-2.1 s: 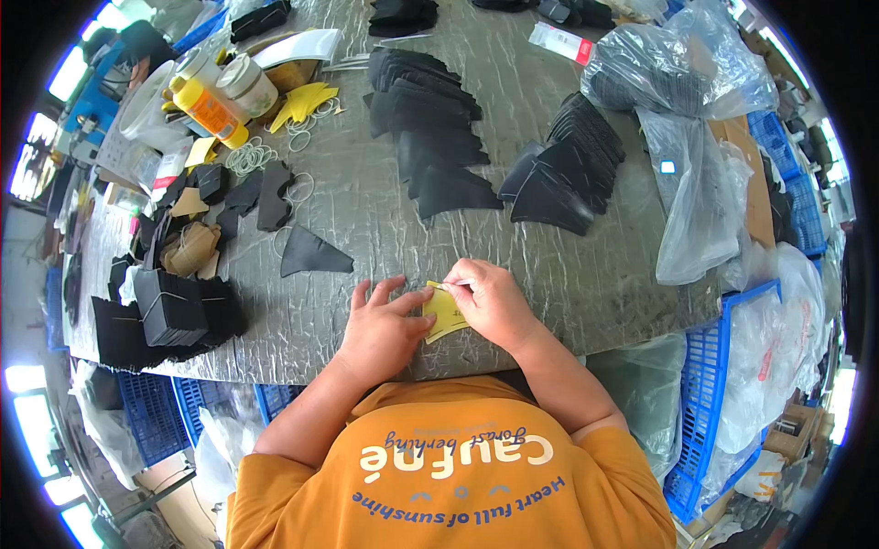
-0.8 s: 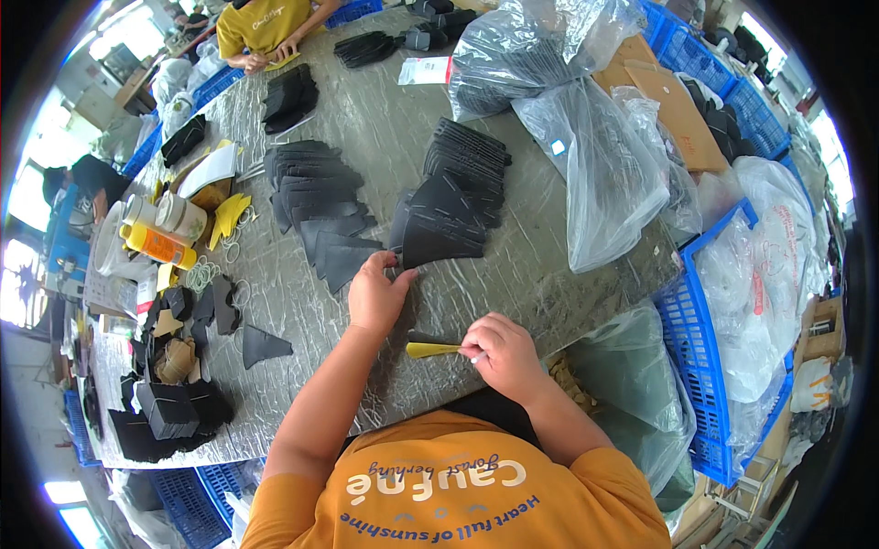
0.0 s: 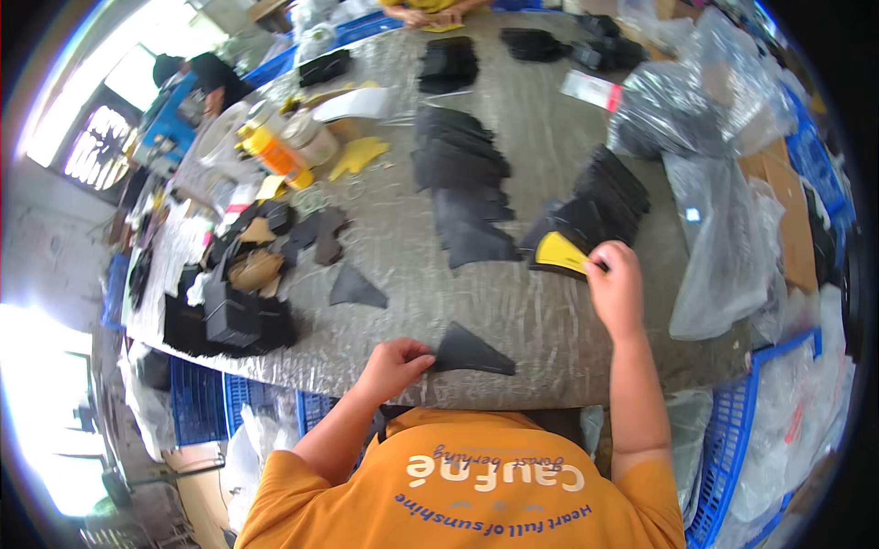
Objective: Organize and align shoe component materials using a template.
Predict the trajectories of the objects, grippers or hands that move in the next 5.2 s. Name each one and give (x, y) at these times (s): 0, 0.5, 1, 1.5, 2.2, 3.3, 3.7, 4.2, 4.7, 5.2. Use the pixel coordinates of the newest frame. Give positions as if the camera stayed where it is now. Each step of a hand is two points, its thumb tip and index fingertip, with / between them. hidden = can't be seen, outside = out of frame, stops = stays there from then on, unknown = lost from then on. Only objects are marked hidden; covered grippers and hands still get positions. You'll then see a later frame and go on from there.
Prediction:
yellow slotted template: (560, 253) (556, 314) (561, 320) (561, 320) (561, 320) (561, 320) (561, 320) (561, 320) (561, 317) (468, 351)
white marking pen: hidden hidden (508, 395) hidden hidden hidden hidden hidden (589, 327) (513, 367)
dark notched rubber pad: (330, 235) (329, 226) (327, 231) (454, 330) (484, 354) (479, 333) (473, 336) (467, 341) (316, 262) (316, 262)
black flared leather piece: (470, 351) (481, 345) (472, 349) (480, 356) (462, 338) (488, 361) (455, 337) (487, 358) (473, 352) hidden
left hand: (427, 361)/(423, 353) (343, 239)/(321, 224) (325, 245)/(318, 225) (431, 349)/(460, 330) (467, 388)/(496, 366) (453, 357)/(474, 341) (476, 378)/(492, 363) (442, 363)/(469, 351) (403, 344)/(408, 333) (445, 381)/(443, 362)
right hand: (589, 262)/(595, 261) (575, 330)/(580, 322) (511, 385)/(510, 376) (511, 389)/(511, 380) (508, 389)/(511, 381) (504, 393)/(508, 382) (504, 391)/(505, 383) (504, 393)/(507, 386) (571, 342)/(590, 321) (498, 382)/(511, 355)

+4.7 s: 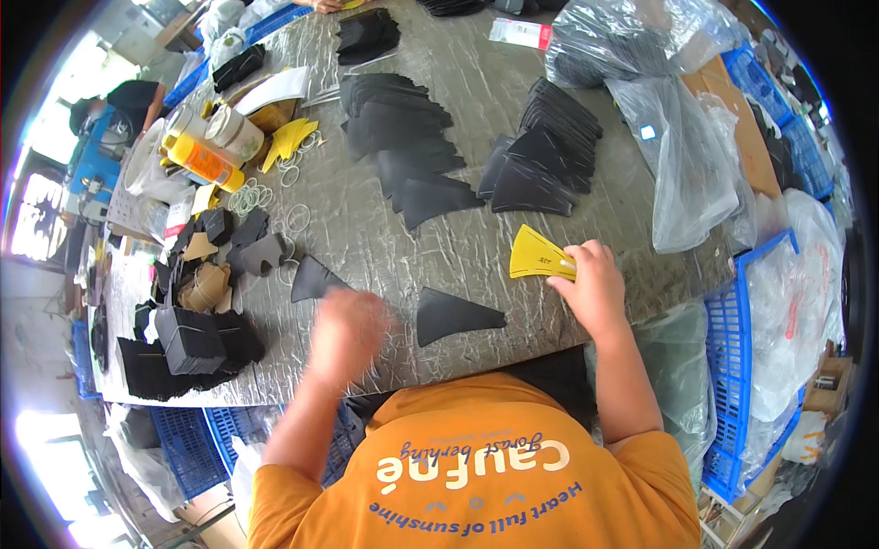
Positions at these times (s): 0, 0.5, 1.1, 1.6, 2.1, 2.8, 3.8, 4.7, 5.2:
yellow slotted template: (538, 257) (450, 314) (454, 315) (454, 316) (446, 314) (455, 316) (456, 315) (473, 280) (450, 315)
white marking pen: (567, 264) (499, 321) (501, 331) (500, 325) (475, 331) (518, 317) (493, 300) (525, 283) (487, 320)
black flared leather piece: (435, 198) (435, 198) (435, 198) (435, 198) (435, 198) (435, 198) (435, 198) (445, 312) hidden
left hand: (377, 325)/(379, 311) (431, 354)/(424, 333) (434, 353)/(436, 337) (423, 337)/(437, 323) (426, 336)/(441, 324) (427, 335)/(440, 323) (423, 334)/(438, 322) (420, 353)/(428, 339) (432, 353)/(431, 332)
right hand: (552, 283)/(567, 257) (487, 341)/(494, 309) (487, 341)/(488, 312) (486, 338)/(488, 311) (456, 337)/(464, 334) (506, 321)/(514, 318) (498, 316)/(496, 299) (502, 285)/(502, 275) (479, 327)/(473, 304)

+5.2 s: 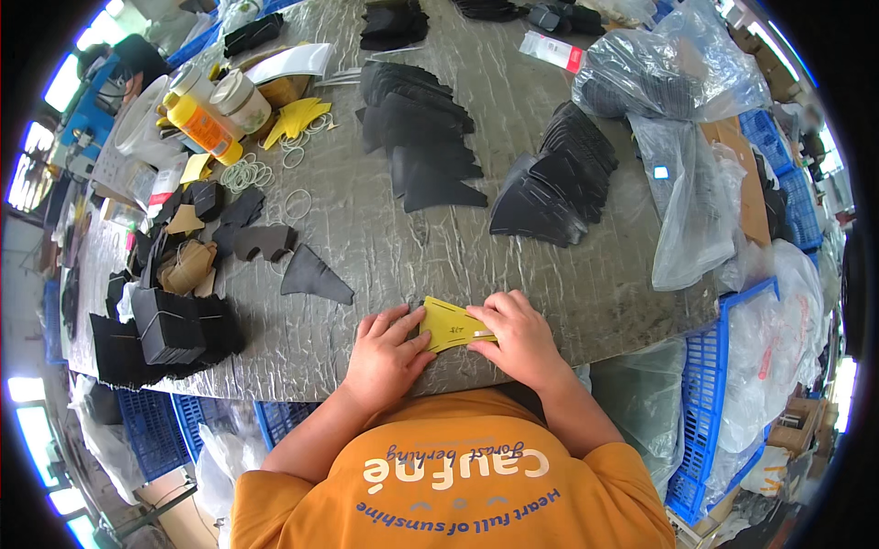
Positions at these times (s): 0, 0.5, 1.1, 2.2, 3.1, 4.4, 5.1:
white marking pen: (483, 334) (480, 342) (500, 317) (493, 311) (478, 317) (482, 322) (471, 347)
left hand: (424, 360)/(425, 339) (423, 362)/(424, 344) (420, 361)/(426, 340) (418, 352)/(428, 339) (417, 343)/(427, 330) (402, 371)/(410, 348) (417, 371)/(419, 346)
right hand: (474, 340)/(472, 316) (473, 351)/(467, 318) (483, 329)/(485, 306) (479, 316)/(488, 315) (471, 331)/(475, 318) (468, 328)/(466, 315) (465, 355)/(457, 324)

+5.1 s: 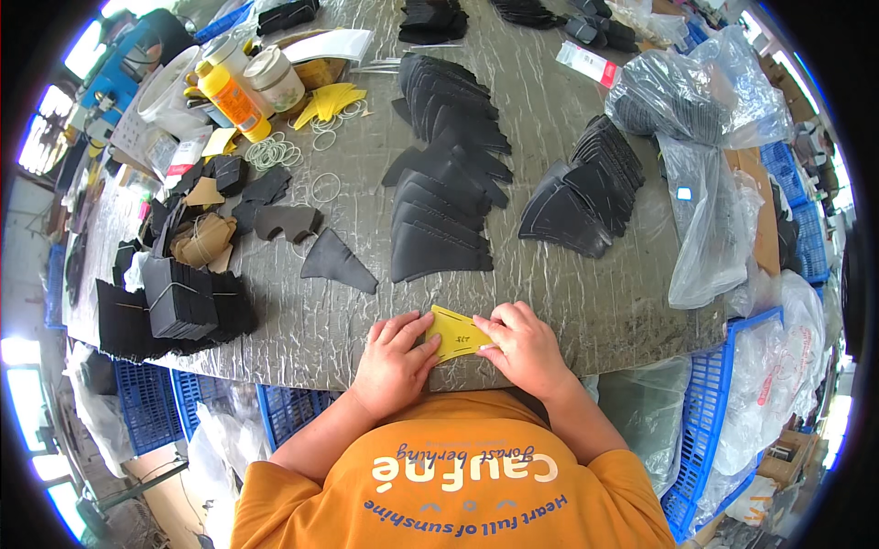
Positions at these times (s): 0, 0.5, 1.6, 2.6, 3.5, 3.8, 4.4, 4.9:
yellow slotted template: (457, 334) (454, 333) (450, 336) (571, 213) (453, 334) (454, 329) (455, 331) (458, 325)
white marking pen: (488, 347) (495, 339) (467, 311) (610, 212) (484, 342) (483, 343) (500, 335) (455, 358)
black flared leather piece: (435, 254) (435, 254) (435, 254) (437, 254) (440, 312) hidden hidden hidden
left hand: (431, 367)/(435, 342) (423, 354)/(432, 342) (423, 353)/(432, 341) (400, 296)/(406, 271) (428, 364)/(433, 344) (428, 359)/(434, 337) stops
right hand: (480, 354)/(476, 323) (479, 336)/(481, 336) (456, 313)/(463, 314) (594, 226)/(601, 225) (477, 345)/(471, 321) (480, 348)/(474, 320) (483, 329)/(485, 314) (435, 366)/(440, 361)

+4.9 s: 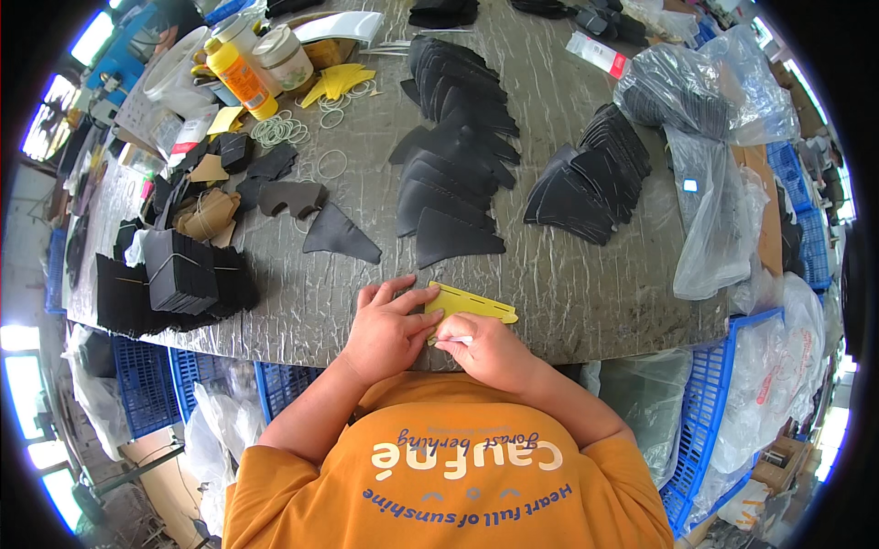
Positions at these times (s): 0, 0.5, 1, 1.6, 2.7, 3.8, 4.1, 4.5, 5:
yellow slotted template: (461, 306) (461, 309) (460, 311) (566, 208) (466, 304) stops
white marking pen: (457, 339) (514, 298) (518, 295) (600, 225) (495, 314) (502, 316) (501, 316) (512, 310) (476, 324)
black flared leather piece: hidden hidden hidden (551, 224) (567, 208) stops
right hand: (437, 346)/(442, 342) (492, 301)/(499, 301) (498, 300)/(502, 302) (593, 226)/(600, 221) (488, 324)/(486, 292) (493, 321)/(496, 297) (493, 322)/(495, 297) (493, 308)/(500, 301) (454, 328)/(461, 326)

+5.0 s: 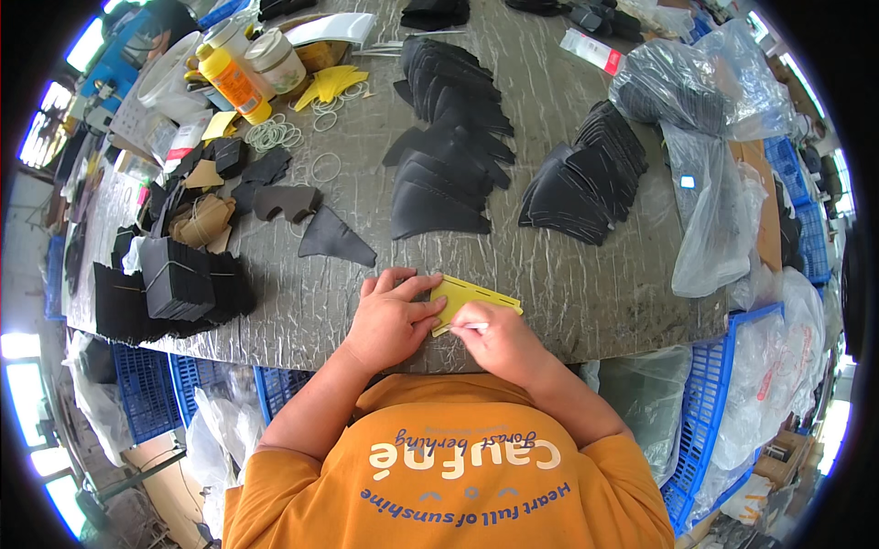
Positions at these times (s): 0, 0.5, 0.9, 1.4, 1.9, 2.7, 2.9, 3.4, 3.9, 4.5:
yellow slotted template: (461, 299) (458, 306) (465, 304) (517, 238) (471, 287) (452, 310) stops
white marking pen: (472, 325) (481, 281) (528, 292) (564, 242) (508, 284) (484, 324) (482, 323) (482, 323) (499, 314) (509, 309)
black flared leather piece: hidden hidden hidden (516, 262) (561, 210) stops
black flared leather piece: (434, 214) (434, 214) (434, 214) (435, 214) (430, 293) hidden hidden hidden hidden hidden
left hand: (431, 327)/(440, 306) (428, 326)/(439, 308) (428, 326)/(438, 309) (415, 283)/(417, 250) (421, 355)/(436, 336) (420, 336)/(424, 311) stops
right hand: (451, 330)/(458, 328) (464, 284)/(465, 281) (515, 297)/(516, 296) (547, 245)/(551, 240) (494, 288)/(493, 279) (475, 328)/(474, 301) (474, 328)/(473, 301) (473, 328)/(473, 301) (471, 320)/(479, 320) (497, 313)/(504, 311)

